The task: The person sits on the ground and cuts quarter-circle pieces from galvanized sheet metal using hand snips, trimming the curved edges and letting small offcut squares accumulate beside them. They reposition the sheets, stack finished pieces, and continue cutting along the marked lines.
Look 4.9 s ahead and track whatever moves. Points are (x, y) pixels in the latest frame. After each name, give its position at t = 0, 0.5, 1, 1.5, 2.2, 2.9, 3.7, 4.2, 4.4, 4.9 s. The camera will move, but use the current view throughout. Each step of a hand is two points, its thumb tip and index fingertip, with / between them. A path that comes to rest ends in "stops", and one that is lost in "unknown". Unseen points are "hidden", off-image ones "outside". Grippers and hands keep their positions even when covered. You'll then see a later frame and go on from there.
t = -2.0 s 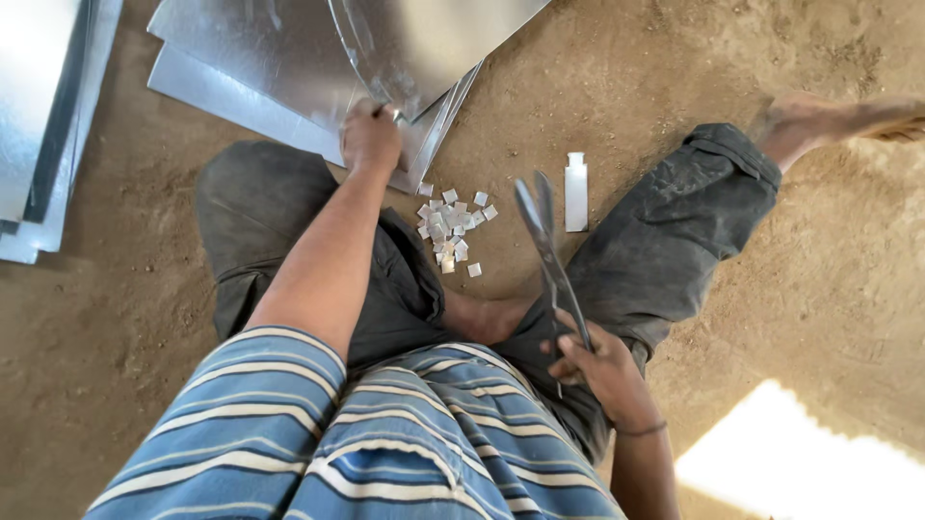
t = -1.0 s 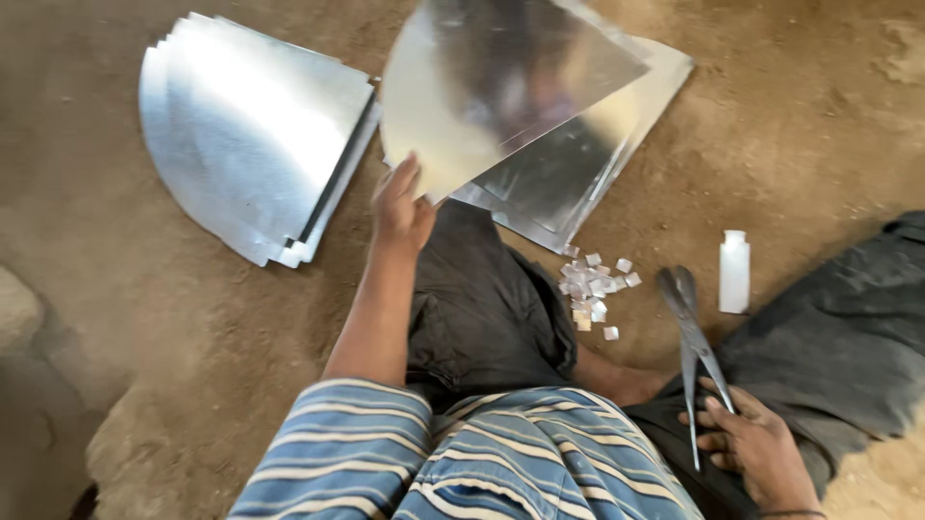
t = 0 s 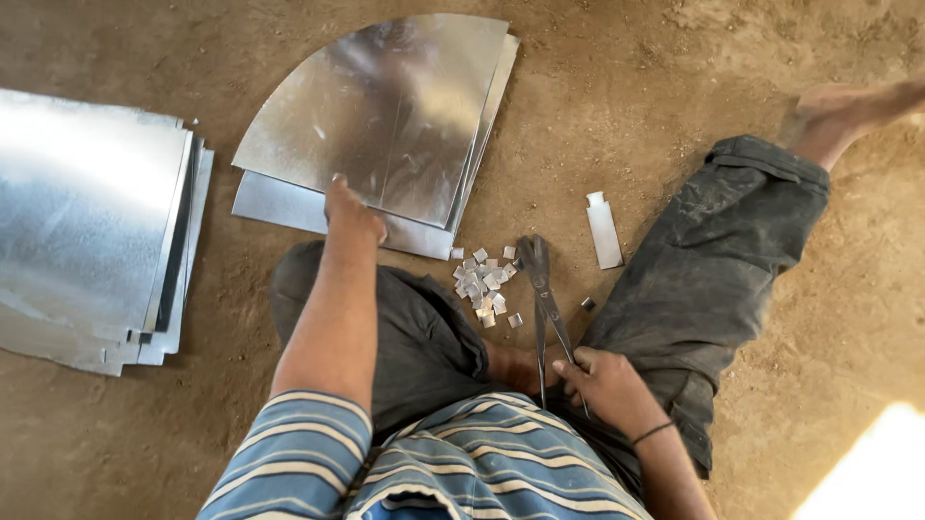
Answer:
metal hand snips: (545, 300) (525, 286) stops
quarter-circle metal sheet: (383, 118) (331, 247) (304, 335) (323, 332) (311, 302) (323, 266) (329, 260) (332, 271) stops
small notched metal marking gauge: (604, 231) (604, 231) (604, 231) (604, 231) (604, 231) (604, 231) (608, 223) (519, 320) (512, 320) (453, 246)
left hand: (352, 157)/(357, 172) (368, 348)/(373, 333) (261, 366)/(204, 316) (279, 365)/(233, 315) (285, 357)/(246, 313) (359, 369)/(366, 399) (416, 334)/(436, 324) (425, 333)/(447, 320) (428, 334)/(451, 324) (434, 341)/(453, 333)
right hand: (562, 360)/(573, 375) (475, 251)/(466, 258) (370, 269)/(389, 291) (382, 279)/(411, 309) (402, 287)/(421, 308) (419, 255)/(444, 274) (592, 213)/(621, 198) (497, 328)/(484, 319) (479, 344)/(469, 331) (478, 239)/(457, 240)

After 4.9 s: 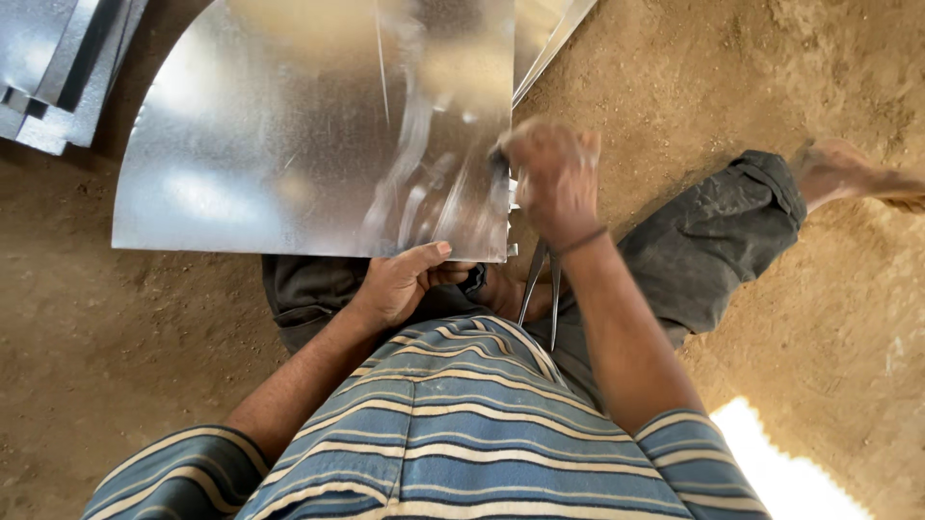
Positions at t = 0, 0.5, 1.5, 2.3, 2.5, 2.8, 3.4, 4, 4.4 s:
metal hand snips: (545, 260) (545, 260) (545, 260) (547, 232) (555, 233) (574, 219) (555, 176) (553, 186) (551, 185)
quarter-circle metal sheet: (325, 127) (325, 117) (319, 104) outside outside (437, 37) (427, 80) (440, 87) (444, 92)
small notched metal marking gauge: (506, 156) hidden hidden (632, 220) stops
left hand: (438, 246)/(456, 245) (439, 234)/(457, 236) (441, 184)/(467, 188) (502, 95)/(507, 106) (526, 90)/(529, 99) (542, 101)/(539, 103) (537, 120)/(540, 127) stops
right hand: (527, 159)/(507, 150) (499, 276)/(494, 266) (495, 214)/(507, 208) (530, 272)/(535, 274) (541, 286)/(539, 267) (540, 305)/(551, 264) (530, 269)/(554, 225) (520, 264)/(525, 274) (516, 264)/(520, 278)

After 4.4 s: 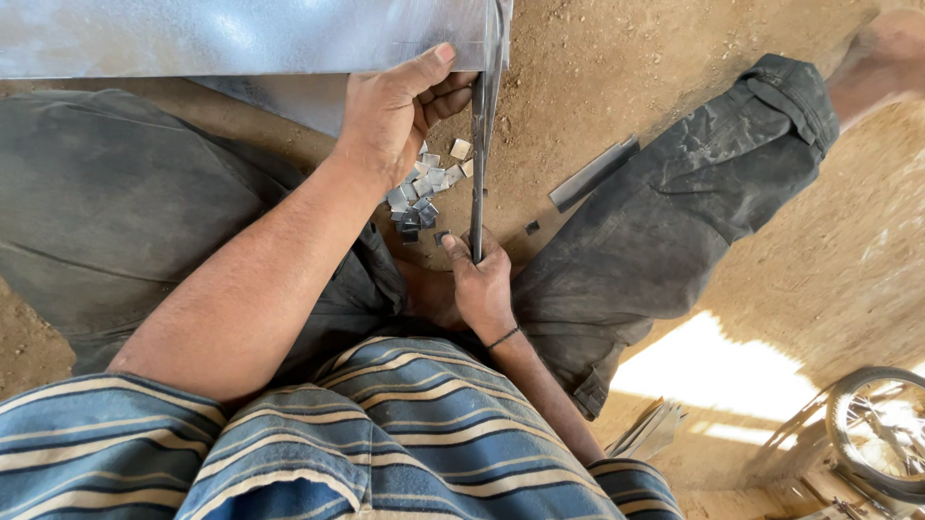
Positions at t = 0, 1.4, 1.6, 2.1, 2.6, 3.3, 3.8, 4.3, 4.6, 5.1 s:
metal hand snips: (483, 127) (414, 113) (414, 112) (415, 111) (410, 113) (437, 177) (495, 190) stops
quarter-circle metal sheet: (260, 35) outside outside outside outside outside outside outside outside outside
small notched metal marking gauge: (594, 175) (594, 175) (594, 175) (594, 175) (594, 175) (594, 175) (594, 175) (597, 161) (579, 174) (574, 178)
left hand: (445, 52)/(452, 47) (351, 45)/(354, 52) (350, 47)/(356, 52) (354, 46)/(365, 67) (356, 50)/(367, 75) (401, 181)/(391, 160) outside outside outside outside
right hand: (446, 240)/(453, 257) (482, 211)/(481, 171) (480, 210)/(479, 173) (469, 203)/(482, 207) (456, 201)/(473, 204) (480, 272)/(467, 239) (536, 229)/(540, 229) (569, 161)/(613, 155) (560, 159)/(600, 159) (556, 166)/(592, 155)

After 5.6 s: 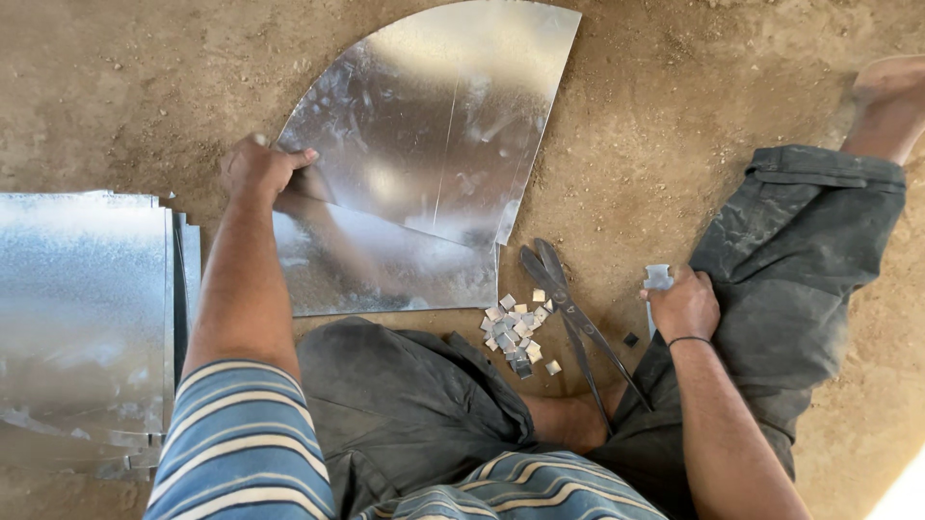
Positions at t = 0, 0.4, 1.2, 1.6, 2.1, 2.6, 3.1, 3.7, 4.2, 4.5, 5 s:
quarter-circle metal sheet: (434, 123) (443, 125) (366, 225) (326, 391) (298, 397) (257, 358) (283, 374) (300, 373) (289, 376) (292, 381) (276, 373)
small notched metal marking gauge: (656, 292) (657, 295) (652, 290) (559, 384) (494, 478) (549, 420) (501, 455) (454, 411) (503, 430) (534, 441) (526, 439)
left hand: (318, 157)/(269, 147) (343, 128)/(278, 78) (278, 259)/(273, 263) (353, 506)/(355, 486) (386, 458)/(406, 445) (406, 381)/(421, 364) (434, 430)/(453, 410) (448, 427)/(468, 412) (443, 423)/(464, 411) (441, 419)/(461, 404) (439, 416)/(458, 400)
right hand: (644, 291)/(671, 274) (645, 293)/(672, 275) (647, 275)/(668, 265) (548, 335)/(539, 332) (458, 427)/(440, 405) (527, 381)/(521, 365) (498, 460)/(488, 448) (474, 395)/(458, 402) (481, 398)/(473, 402) (543, 426)/(530, 419) (499, 454)/(477, 451)

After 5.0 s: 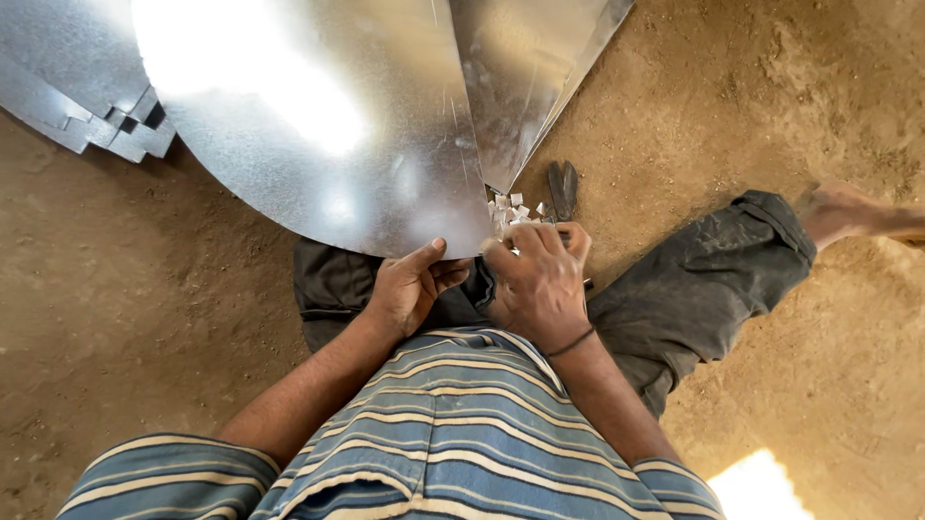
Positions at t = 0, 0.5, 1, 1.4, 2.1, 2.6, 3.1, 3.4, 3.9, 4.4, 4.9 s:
quarter-circle metal sheet: (318, 116) (324, 100) (420, 100) (424, 80) (424, 151) (335, 221) (328, 231) (321, 231) (322, 224) (324, 229) (314, 223)
small notched metal marking gauge: (556, 238) hidden hidden hidden (520, 171) (509, 209) (487, 244) (504, 186) (502, 203) (507, 152) (491, 218)
left hand: (434, 243)/(452, 244) (430, 248)/(446, 244) (504, 223)/(513, 215) (517, 214)/(522, 205) (462, 215)/(458, 189) (410, 115)/(372, 76) (471, 161)/(427, 138) stops
right hand: (502, 267)/(489, 252) (504, 252)/(483, 235) (468, 239)/(470, 220) (461, 216)/(464, 193) (501, 138)/(512, 110) (512, 214)/(507, 202) (500, 251)/(486, 235) (521, 186)/(505, 180) (521, 211)/(505, 190) (518, 152)/(511, 145) (509, 228)/(496, 209)

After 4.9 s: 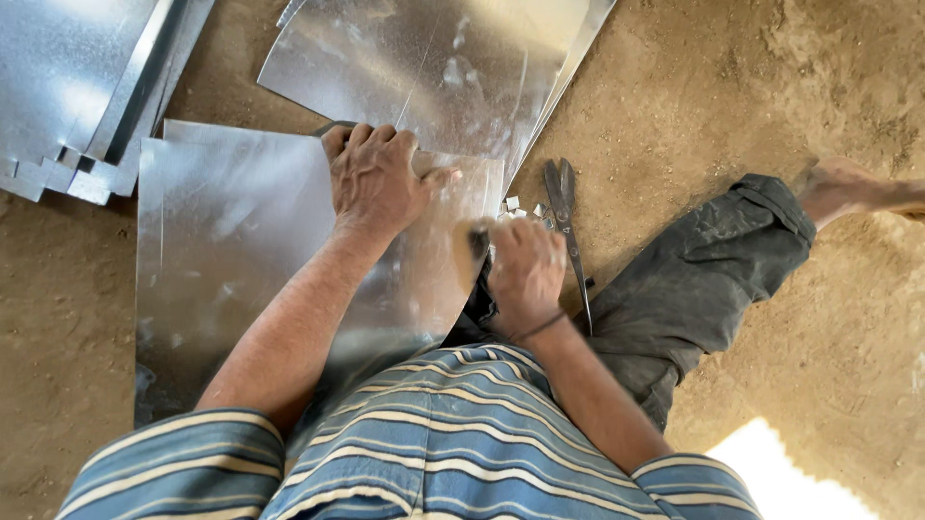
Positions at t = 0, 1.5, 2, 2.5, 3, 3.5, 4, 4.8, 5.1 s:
metal hand snips: (565, 231) (565, 231) (565, 231) (565, 231) (565, 231) (565, 231) (573, 227) (578, 192) (575, 192)
quarter-circle metal sheet: (296, 260) (308, 149) (351, 105) (359, 85) (361, 85) (400, 56) (458, 44) (460, 94) (460, 101)
small notched metal marking gauge: (484, 235) (473, 233) (548, 289) (485, 297) (476, 272) (629, 239) stops
left hand: (455, 176)/(411, 152) (371, 255)/(381, 241) (443, 203)/(470, 196) (457, 195)/(475, 196) (458, 190)/(480, 190) (493, 158)/(500, 168) (546, 130)/(553, 132) (547, 145)/(553, 147) (547, 143)/(553, 146)
right hand: (504, 244)/(489, 226) (480, 228)/(475, 223) (527, 294)/(530, 285) (492, 238)/(508, 229) (476, 237)/(491, 229) (584, 268)/(605, 277) (549, 324)/(549, 296) (551, 276)/(555, 266) (540, 279)/(542, 282)

